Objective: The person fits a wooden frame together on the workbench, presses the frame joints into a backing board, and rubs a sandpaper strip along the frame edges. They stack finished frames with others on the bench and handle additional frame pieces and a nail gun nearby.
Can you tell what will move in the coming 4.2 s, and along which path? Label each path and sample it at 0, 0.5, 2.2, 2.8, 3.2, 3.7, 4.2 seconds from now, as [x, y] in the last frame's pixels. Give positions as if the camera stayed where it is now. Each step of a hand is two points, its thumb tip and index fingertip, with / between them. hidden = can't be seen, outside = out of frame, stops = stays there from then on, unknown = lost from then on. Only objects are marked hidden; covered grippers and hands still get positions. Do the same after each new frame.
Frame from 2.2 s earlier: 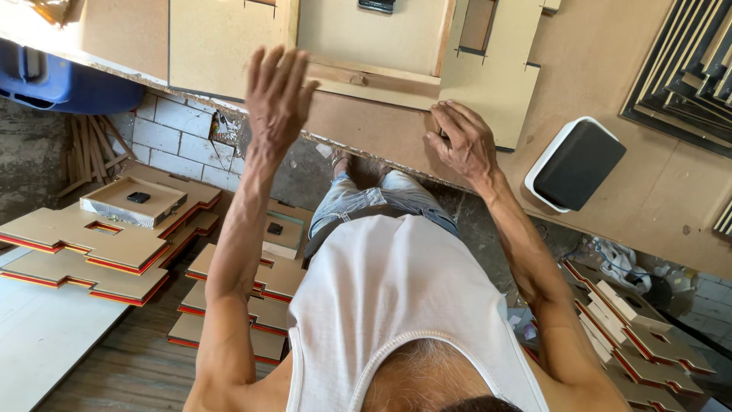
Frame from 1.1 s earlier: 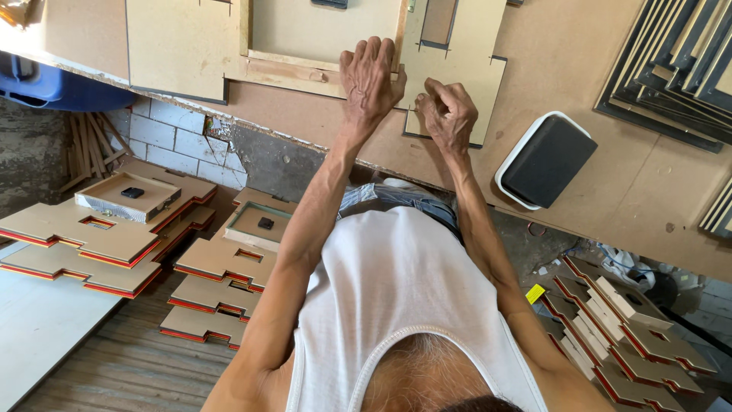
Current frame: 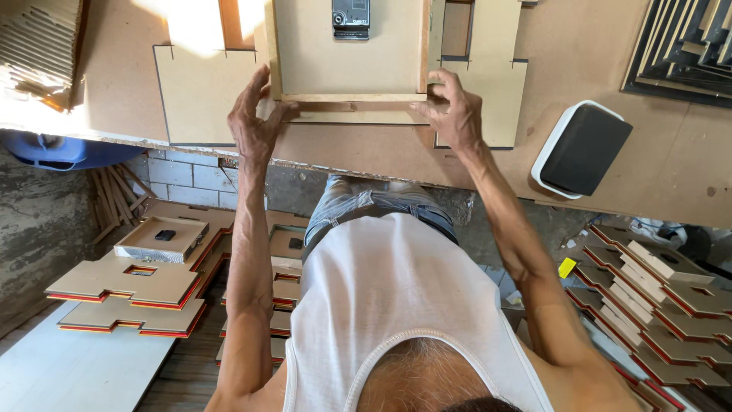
red and gold wall clock frame with plain wooden back box: [349, 34] [355, 30] [364, 8] stops
brown paper strip: hidden hidden hidden outside [422, 120] [506, 174] [525, 162]
left hand: [292, 102]/[265, 71] [302, 90]/[278, 57] unknown
right hand: [412, 102]/[425, 80] [422, 96]/[425, 70] [358, 161]/[353, 137] [357, 161]/[357, 129] [418, 145]/[439, 113] [543, 210]/[572, 196] [538, 239]/[553, 215]

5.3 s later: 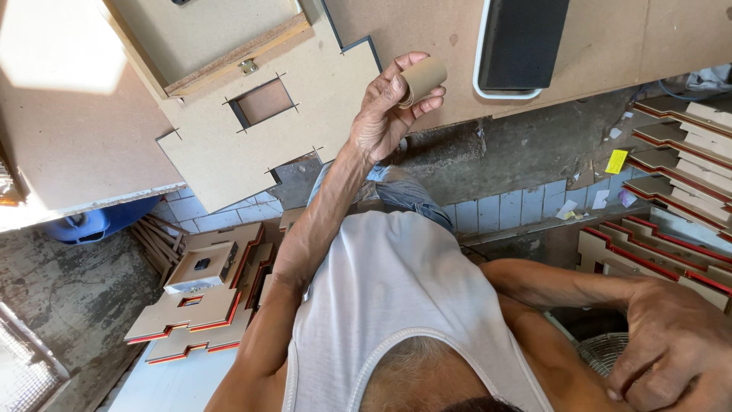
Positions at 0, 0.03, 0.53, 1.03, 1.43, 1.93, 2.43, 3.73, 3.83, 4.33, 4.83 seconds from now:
brown paper strip: [421, 80] [421, 80] [455, 117] [500, 151] [498, 143] [485, 139] [498, 18] [511, 53] [510, 54] [498, 35] [511, 56]
left hand: [398, 83]/[423, 57] [398, 84]/[424, 57] [446, 148]/[456, 90] outside [492, 126]/[501, 93] [489, 141]/[482, 113] [496, 3]/outside [472, 126]/[521, 15] [482, 128]/[525, 20] [472, 137]/[534, 51] [492, 126]/[539, 44]
right hand: [706, 399]/[681, 391] [718, 397]/[680, 388] [463, 125]/[449, 103] [493, 162]/[502, 139] [486, 157]/[503, 130] [488, 150]/[496, 136] [508, 33]/[518, 29] [515, 96]/[534, 82] [506, 91]/[528, 76] [503, 87]/[516, 93] [507, 111]/[511, 116]

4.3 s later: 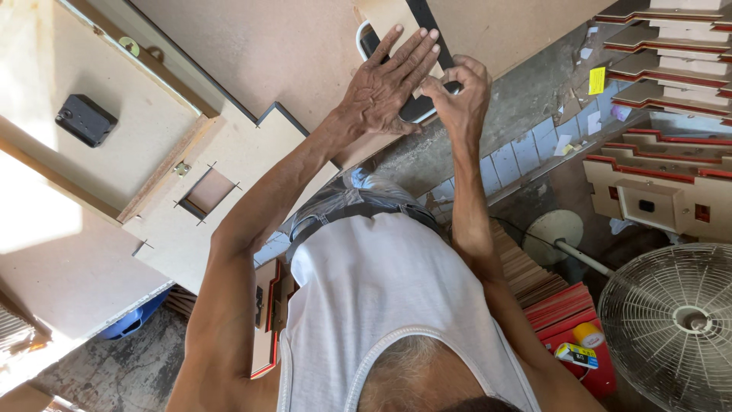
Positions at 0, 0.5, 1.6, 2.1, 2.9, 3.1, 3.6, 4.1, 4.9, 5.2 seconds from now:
brown paper strip: [400, 40] [419, 56] [457, 114] [432, 148] [183, 169] [179, 163] [184, 158] [184, 161] [172, 167] [165, 173]
left hand: [414, 140]/[437, 46] [428, 126]/[439, 39] [457, 79]/[440, 20] [462, 109]/[469, 34] [163, 191]/[155, 194] [157, 185]/[147, 195] stops
right hand: [426, 84]/[441, 84] [438, 105]/[444, 107] [483, 155]/[482, 149] [457, 152]/[456, 145] [253, 99]/[253, 89] [249, 93]/[253, 86] [251, 90]/[257, 80] [242, 87]/[252, 78] [252, 82]/[232, 26] [196, 127]/[163, 113]

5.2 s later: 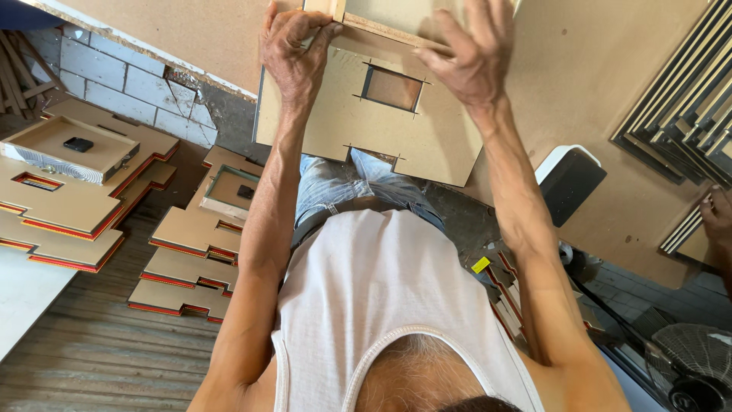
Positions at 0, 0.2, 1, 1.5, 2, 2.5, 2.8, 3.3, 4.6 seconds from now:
brown paper strip: [395, 50] [407, 54] [413, 51] [401, 52] stops
left hand: [340, 26]/[328, 22] [340, 22]/[329, 18] [346, 34]/[340, 15] [336, 30]/[333, 12] [371, 94]/[376, 44] [395, 111]/[395, 64] [390, 119]/[400, 73] [395, 116]/[400, 71] [464, 39]/[449, 40]
right hand: [423, 48]/[440, 20] [363, 36]/[376, 17] [457, 67]/[475, 54] [449, 75]/[451, 58] [399, 114]/[410, 70] [429, 141]/[446, 110] [428, 127]/[445, 99] [461, 91]/[466, 83] [471, 89]/[486, 58]

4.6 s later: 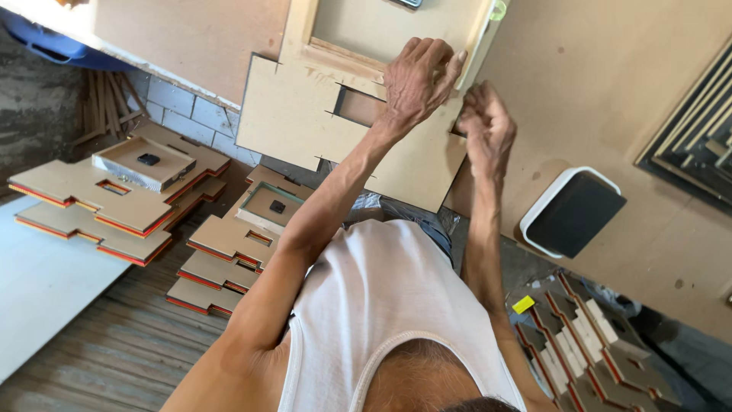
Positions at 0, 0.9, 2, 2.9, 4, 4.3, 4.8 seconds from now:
red and gold wall clock frame with plain wooden back box: [383, 46] [382, 39] [388, 54] [384, 75] [259, 237] [239, 359] [248, 374]
brown paper strip: [372, 78] [375, 76] [383, 91] [381, 75] [269, 265] [250, 369] hidden
left hand: [457, 62]/[442, 65] [371, 59]/outside [375, 24]/outside [330, 56]/[253, 23] [323, 303]/[318, 296] [302, 330]/[299, 323] [316, 331]/[314, 324]
right hand: [472, 111]/[489, 81] [417, 91]/[490, 79] [405, 68]/[496, 37] [331, 137]/[346, 91] [305, 269]/[275, 239] [310, 352]/[269, 333] [251, 335]/[240, 318]

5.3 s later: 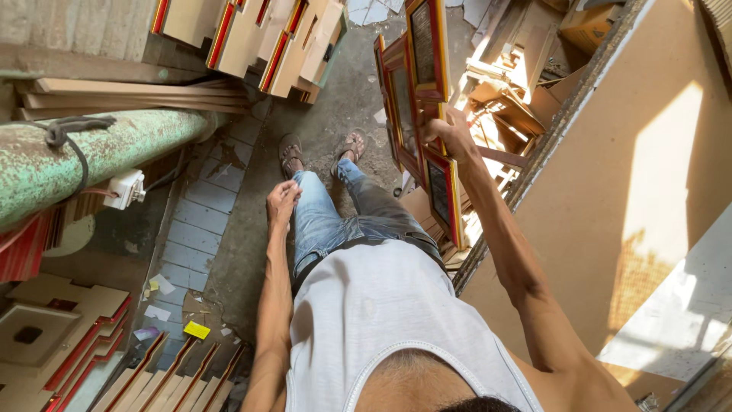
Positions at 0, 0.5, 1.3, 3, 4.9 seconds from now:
red and gold wall clock frame with plain wooden back box: [409, 109] [447, 59] outside outside outside
red and gold wall clock frame with patterned back box: outside outside outside outside [651, 278]
left hand: [301, 172]/[301, 169] [281, 183]/[282, 182] [353, 117]/[346, 125] [355, 107]/[347, 114] outside
right hand: [431, 136]/[424, 125] [483, 54]/[472, 50] outside outside [529, 359]/[535, 361]

